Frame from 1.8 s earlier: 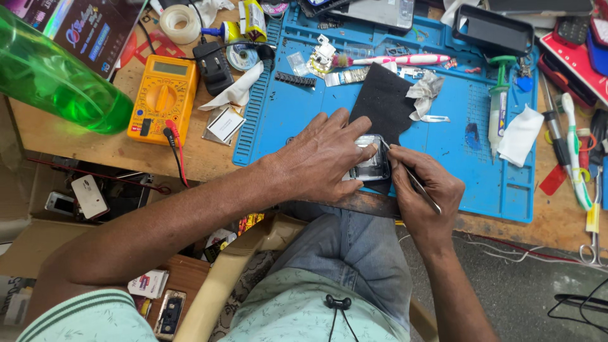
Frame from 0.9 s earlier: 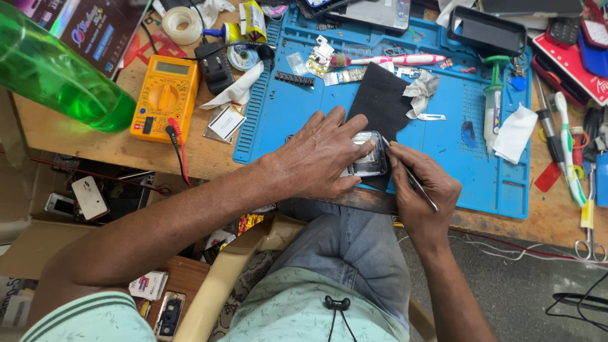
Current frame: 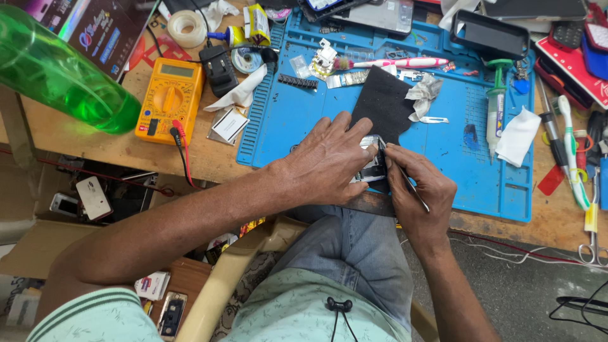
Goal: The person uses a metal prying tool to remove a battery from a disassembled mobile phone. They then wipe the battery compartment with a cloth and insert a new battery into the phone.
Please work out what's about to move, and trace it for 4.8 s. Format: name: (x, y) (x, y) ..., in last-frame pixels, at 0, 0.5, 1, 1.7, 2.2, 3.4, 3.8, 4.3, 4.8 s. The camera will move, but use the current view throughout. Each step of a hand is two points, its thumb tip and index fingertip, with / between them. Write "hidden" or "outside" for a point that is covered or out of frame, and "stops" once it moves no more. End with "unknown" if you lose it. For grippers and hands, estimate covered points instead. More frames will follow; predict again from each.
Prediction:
disassembled phone frame: (349, 161) (348, 162) (352, 162) (341, 186) (351, 149) (356, 162) stops
metal tweezers (prying tool): (406, 177) (403, 180) (430, 168) (434, 210) (430, 225) (418, 150) (422, 146) (418, 145) (413, 147)
left hand: (357, 185)/(363, 154) (358, 186)/(362, 156) (361, 190)/(373, 148) (348, 149)/(354, 143) (390, 188)/(374, 198) (353, 201)/(368, 158) stops
right hand: (389, 160)/(389, 146) (387, 163)/(388, 149) (408, 156)/(408, 144) (415, 195)/(418, 186) (405, 217)/(409, 203) (395, 136)/(397, 124) (398, 133)/(399, 124) (395, 134)/(397, 124) (393, 135)/(393, 124)

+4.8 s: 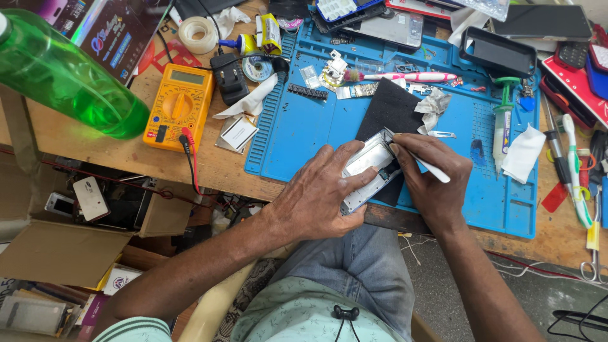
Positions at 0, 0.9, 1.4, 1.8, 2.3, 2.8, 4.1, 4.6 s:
disassembled phone frame: (362, 170) (361, 169) (364, 166) (366, 164) (364, 169) (375, 166) (372, 171) (369, 169)
metal tweezers (prying tool): (418, 160) (414, 161) (427, 148) (425, 142) (405, 160) (375, 177) (445, 166) (442, 172)
left hand: (358, 211)/(372, 170) (357, 209)/(372, 169) (351, 211)/(353, 169) (348, 203)/(329, 171) (349, 207)/(329, 176) (348, 205)/(331, 170) (363, 207)/(374, 154) (356, 208)/(371, 157)
right hand: (398, 147)/(398, 135) (393, 147)/(393, 138) (399, 143)/(398, 134) (391, 132)/(390, 125) (375, 137)/(373, 133) (359, 162)/(360, 154) (421, 147)/(423, 141) (421, 163)/(425, 153)

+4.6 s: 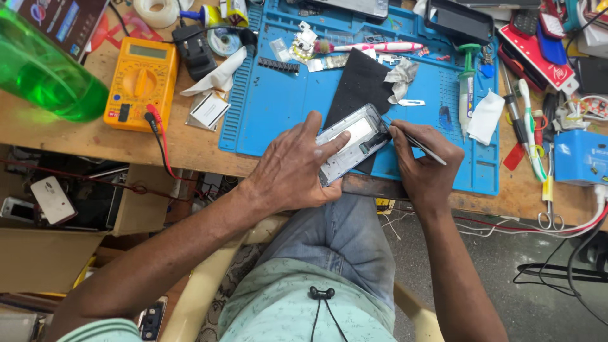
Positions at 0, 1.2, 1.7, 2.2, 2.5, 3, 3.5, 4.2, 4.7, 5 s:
disassembled phone frame: (346, 144) (342, 142) (349, 148) (352, 151) (354, 151) (354, 150) stops
metal tweezers (prying tool): (415, 142) (428, 129) (387, 130) (383, 130) (385, 130) (391, 123) (394, 121) (387, 124) (375, 102) (370, 91)
left hand: (335, 184)/(347, 132) (349, 195)/(338, 125) (345, 210)/(360, 138) (351, 213)/(360, 146) (353, 213)/(362, 146) (357, 210)/(365, 144) (354, 207)/(364, 142) (357, 206)/(363, 143) (358, 209)/(367, 143) (361, 209)/(369, 143)
right hand: (395, 135)/(398, 125) (404, 118)/(403, 108) (370, 122)/(369, 107) (366, 123)/(365, 110) (368, 122)/(368, 108) (372, 115)/(369, 104) (374, 112)/(372, 103) (368, 115)/(368, 102) (401, 73)/(396, 91) (365, 104)/(369, 102)

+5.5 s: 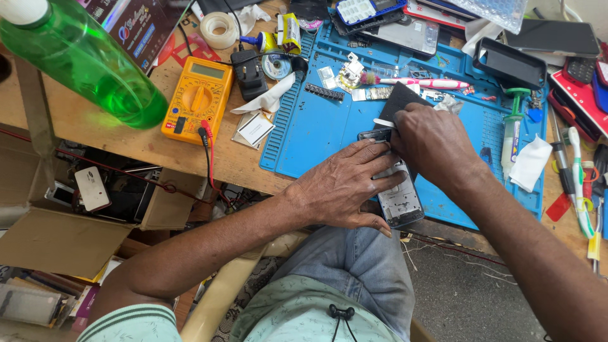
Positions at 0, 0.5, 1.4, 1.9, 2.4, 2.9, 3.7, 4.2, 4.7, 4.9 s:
disassembled phone frame: (391, 179) (391, 178) (391, 178) (388, 177) (382, 173) (382, 173) (377, 172) (387, 177) (392, 179) (393, 178)
metal tweezers (prying tool): (389, 124) (401, 116) (426, 116) (527, 130) (428, 301) (468, 334) (453, 202) (430, 158) (429, 157) (435, 155)
left hand: (388, 240)/(400, 173) (389, 237)/(402, 172) (386, 239)/(403, 173) (383, 238)/(398, 173) (394, 283)/(394, 271) (387, 319)/(398, 290) (369, 229)/(398, 180) (382, 232)/(399, 192) (391, 240)/(400, 198) (393, 239)/(401, 197)
right hand: (394, 134)/(412, 140) (399, 135)/(411, 133) (413, 129)/(410, 132) (535, 99)/(489, 108) (398, 279)/(412, 273) outside/(421, 322) (427, 186)/(423, 173) (405, 146)/(407, 139) (408, 144)/(409, 139) (414, 143)/(412, 140)

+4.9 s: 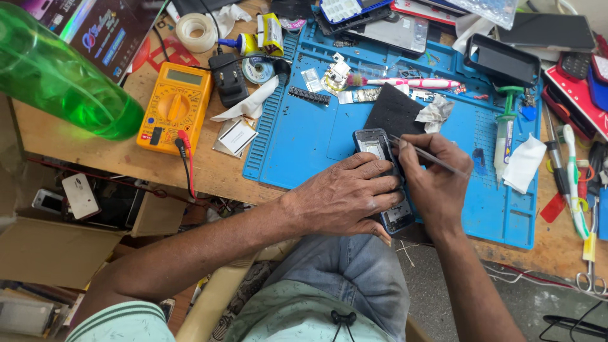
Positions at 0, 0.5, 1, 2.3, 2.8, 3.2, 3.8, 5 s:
disassembled phone frame: (385, 181) (384, 181) (374, 176) stops
metal tweezers (prying tool): (427, 156) (432, 156) (428, 167) (414, 171) (410, 183) (412, 179) (412, 179) (419, 175)
left hand: (386, 243)/(393, 199) (387, 246)/(395, 197) (362, 244)/(381, 198) (357, 252)/(367, 205) (359, 253)/(366, 208) (361, 253)/(368, 207) (360, 253)/(369, 206) (363, 249)/(374, 202)
right hand: (405, 144)/(404, 140) (411, 145)/(409, 141) (405, 154)/(403, 145) (390, 155)/(388, 146) (386, 172)/(385, 153) (386, 163)/(387, 149) (386, 159)/(388, 148) (389, 154)/(391, 146)

